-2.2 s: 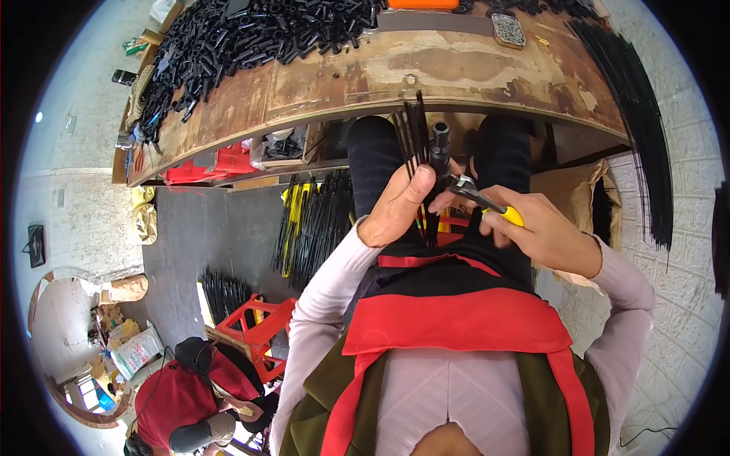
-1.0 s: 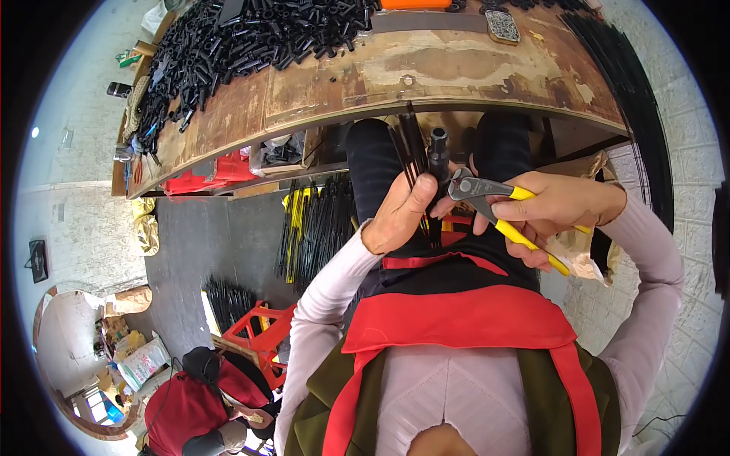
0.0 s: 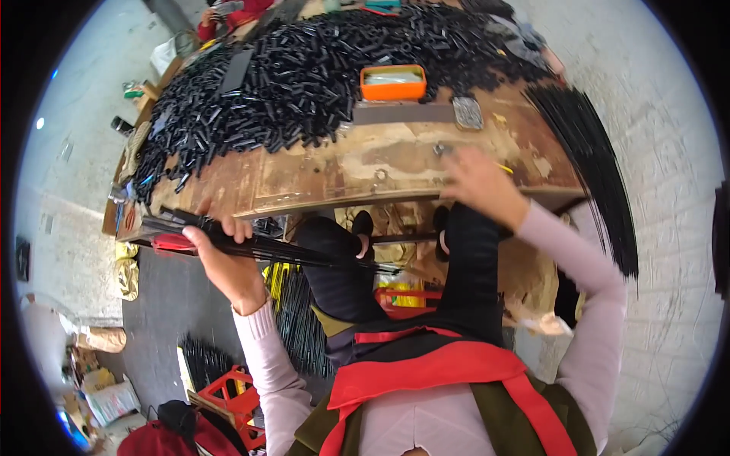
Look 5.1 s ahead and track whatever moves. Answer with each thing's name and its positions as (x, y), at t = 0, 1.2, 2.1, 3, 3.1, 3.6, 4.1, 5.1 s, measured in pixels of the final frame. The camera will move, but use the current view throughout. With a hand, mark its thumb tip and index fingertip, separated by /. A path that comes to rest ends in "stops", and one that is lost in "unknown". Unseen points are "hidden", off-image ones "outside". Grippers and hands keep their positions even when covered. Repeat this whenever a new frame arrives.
black umbrella rib assembly with runner: (262, 246) (421, 256) (415, 273) (409, 252) (417, 254) (411, 248) (435, 261) (439, 267)
small black plastic notch cap: hidden hidden hidden hidden hidden (435, 131) (450, 211) (461, 221)
left hand: (184, 229)/(212, 203) (414, 252)/(417, 232) (421, 260)/(408, 251) (410, 249)/(405, 244) (417, 254)/(408, 251) (419, 242)/(418, 231) (446, 246)/(455, 223) (451, 246)/(454, 230)
right hand: (447, 193)/(448, 166) (425, 250)/(421, 218) (429, 266)/(441, 251) (453, 166)/(448, 159) (458, 116)/(456, 113) (442, 133)/(432, 130) (456, 208)/(448, 203) (472, 222)/(470, 215)

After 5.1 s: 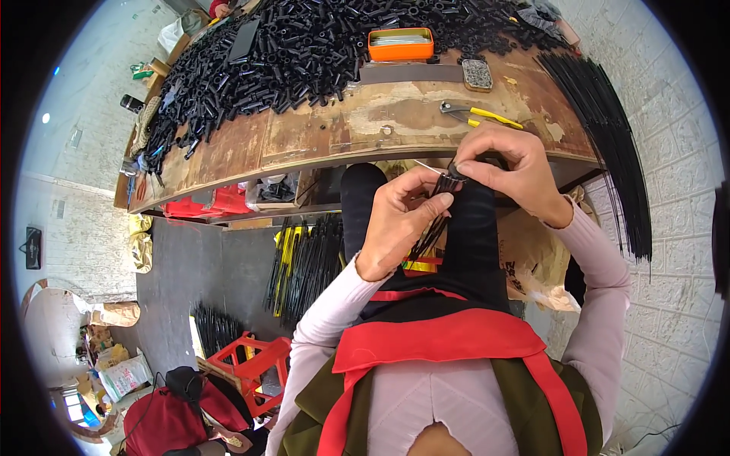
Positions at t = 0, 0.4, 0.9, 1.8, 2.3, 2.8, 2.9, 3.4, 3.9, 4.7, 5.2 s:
yellow-handled end-cutting pliers: (480, 117) (480, 117) (480, 117) (480, 117) (480, 117) (480, 117) (480, 117) (473, 116) (493, 115) (444, 173) (457, 203)
black umbrella rib assembly with runner: (435, 219) (446, 210) (457, 223) (394, 195) (385, 196) (383, 201) (385, 200) (386, 180) (385, 171) (383, 212) (385, 225)
small black plastic notch cap: (456, 170) (469, 169) (484, 180) (361, 137) (354, 141) (344, 144) (347, 147) (369, 136) (373, 135) (374, 180) (385, 205)
left hand: (448, 198)/(451, 182) (462, 195)/(464, 186) (468, 192)/(475, 190) (387, 157)/(363, 123) (373, 155)/(364, 130) (364, 147)/(363, 133) (366, 149)/(365, 133) (383, 140)/(389, 143) (390, 140)/(390, 147) (401, 187)/(408, 155) (415, 222)/(420, 176)
right hand: (467, 171)/(466, 165) (473, 186)/(478, 169) (490, 197)/(493, 179) (403, 204)/(399, 196) (383, 204)/(382, 197) (377, 201)/(379, 193) (382, 199)/(384, 193) (482, 146)/(482, 127) (489, 121)/(488, 112) (454, 176)/(427, 138) (476, 202)/(452, 175)

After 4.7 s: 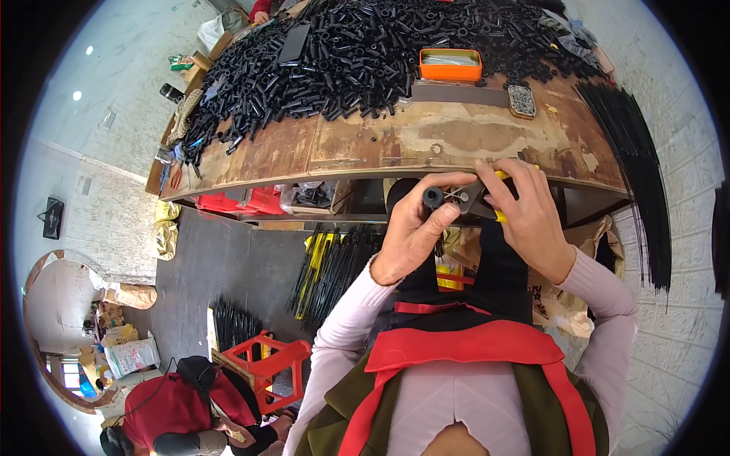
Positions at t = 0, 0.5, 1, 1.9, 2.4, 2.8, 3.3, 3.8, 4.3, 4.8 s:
yellow-handled end-cutting pliers: (493, 196) (501, 228) (510, 213) (527, 221) (513, 227) (514, 229) (541, 142) (524, 98) (525, 90) (536, 85)
black umbrella rib assembly with runner: (438, 228) (438, 240) (450, 221) (471, 221) (461, 225) (458, 226) (421, 197) (444, 201) (442, 224) (437, 229)
small black plastic notch cap: (432, 197) (440, 221) (451, 197) (472, 203) (463, 207) (461, 207) (414, 167) (441, 171) (442, 189) (439, 200)
left hand: (459, 206)/(463, 177) (468, 240)/(473, 198) (474, 216)/(483, 184) (498, 221)/(504, 196) (488, 224)/(490, 202) (485, 226)/(475, 214) (422, 177)/(439, 148) (452, 172)/(463, 167) (452, 191)/(464, 181) (435, 204)/(462, 181)
right hand: (501, 200)/(482, 162) (520, 226)/(503, 199) (530, 238)/(519, 194) (542, 255)/(533, 230) (518, 244)/(509, 213) (515, 240)/(517, 237) (541, 155)/(537, 141) (525, 108)/(527, 102) (523, 104)/(528, 102) (526, 98)/(530, 101)

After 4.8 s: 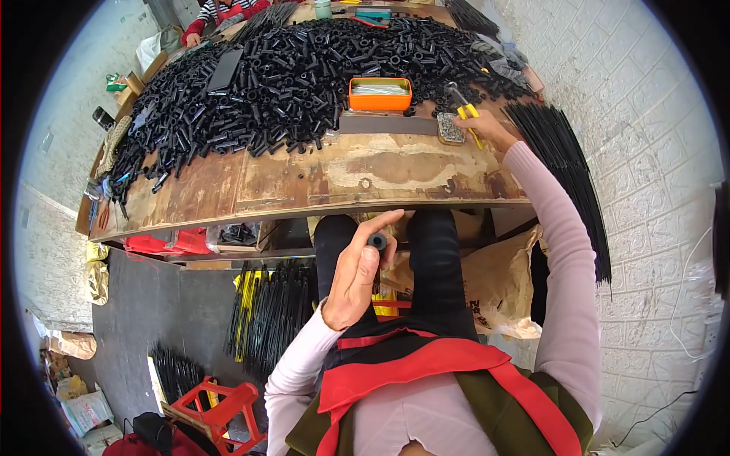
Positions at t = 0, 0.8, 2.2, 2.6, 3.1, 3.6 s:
yellow-handled end-cutting pliers: (467, 112) (454, 162) (464, 247) (462, 244) (457, 220) (443, 262)
black umbrella rib assembly with runner: (378, 271) (382, 262) (395, 279) (393, 279) (393, 282) (388, 276)
small black plastic notch cap: (376, 242) (378, 222) (404, 239) (402, 237) (404, 238) (393, 235)
left hand: (375, 249)/(397, 219) (374, 222)/(395, 216) (396, 240)/(421, 225) (396, 240)/(419, 221) (401, 241)/(421, 216) (388, 235)/(406, 245)
right hand: (455, 124)/(458, 126) (435, 177)/(431, 178) (427, 251)/(433, 240) (427, 244)/(432, 235) (425, 238)/(431, 226) (446, 272)/(446, 271)

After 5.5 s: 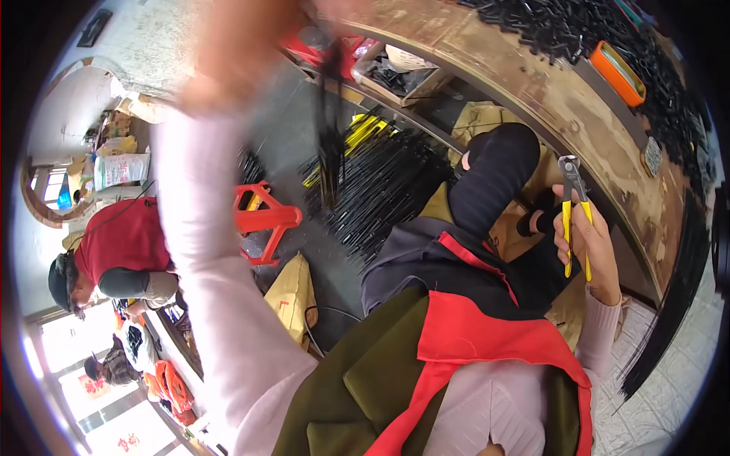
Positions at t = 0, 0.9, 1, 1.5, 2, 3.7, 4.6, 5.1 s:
yellow-handled end-cutting pliers: (576, 213) (539, 208) (537, 205) (578, 243) (664, 284) (661, 243) stops
black umbrella rib assembly with runner: (330, 125) (402, 221) (396, 216) hidden hidden hidden hidden hidden
left hand: (429, 18)/(436, 42) (384, 245)/(383, 249) (383, 238)/(385, 243) (533, 192)/(542, 186) (527, 254)/(531, 257) (511, 233)/(514, 233) (496, 233)/(508, 233) (500, 236)/(513, 235)
right hand: (581, 205)/(561, 190) (543, 201)/(529, 190) (542, 198)/(529, 188) (597, 229)/(574, 223) (654, 286)/(668, 281) (670, 261)/(682, 249) (673, 282)/(679, 283) (674, 285)/(676, 288)

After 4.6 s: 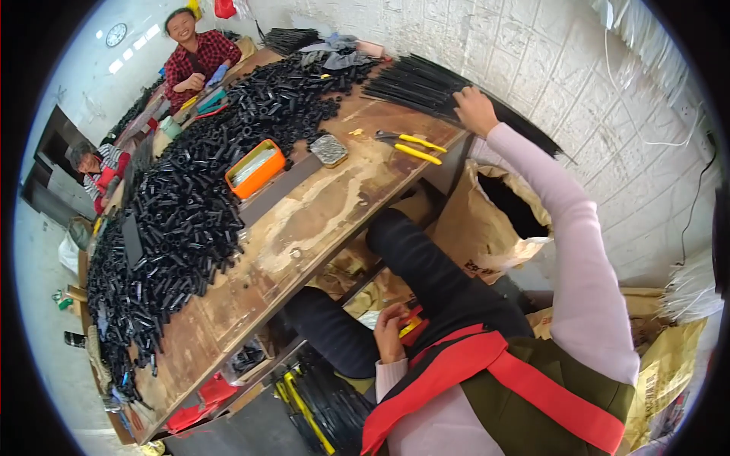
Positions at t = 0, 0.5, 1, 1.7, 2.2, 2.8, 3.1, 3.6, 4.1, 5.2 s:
bunch of thin black umbrella ribs: hidden hidden hidden (455, 93) (456, 65) outside (283, 39) (189, 218) (194, 219) (305, 248)
left hand: (397, 318)/(400, 306) (401, 314)/(402, 301) (405, 317)/(406, 306) (407, 306)/(411, 298) (406, 299)/(411, 291) (403, 296)/(408, 289) (312, 212)/(318, 200) (235, 280)/(249, 256) (243, 272)/(256, 256) (311, 254)/(313, 229)
right hand: (458, 111)/(459, 102) (463, 105)/(465, 101) (465, 111)/(466, 104) (464, 106)/(465, 100) (474, 66)/(475, 65) outside/(400, 2) (278, 33)/(271, 40) (192, 100)/(196, 132) (200, 99)/(198, 105) (395, 42)/(388, 59)

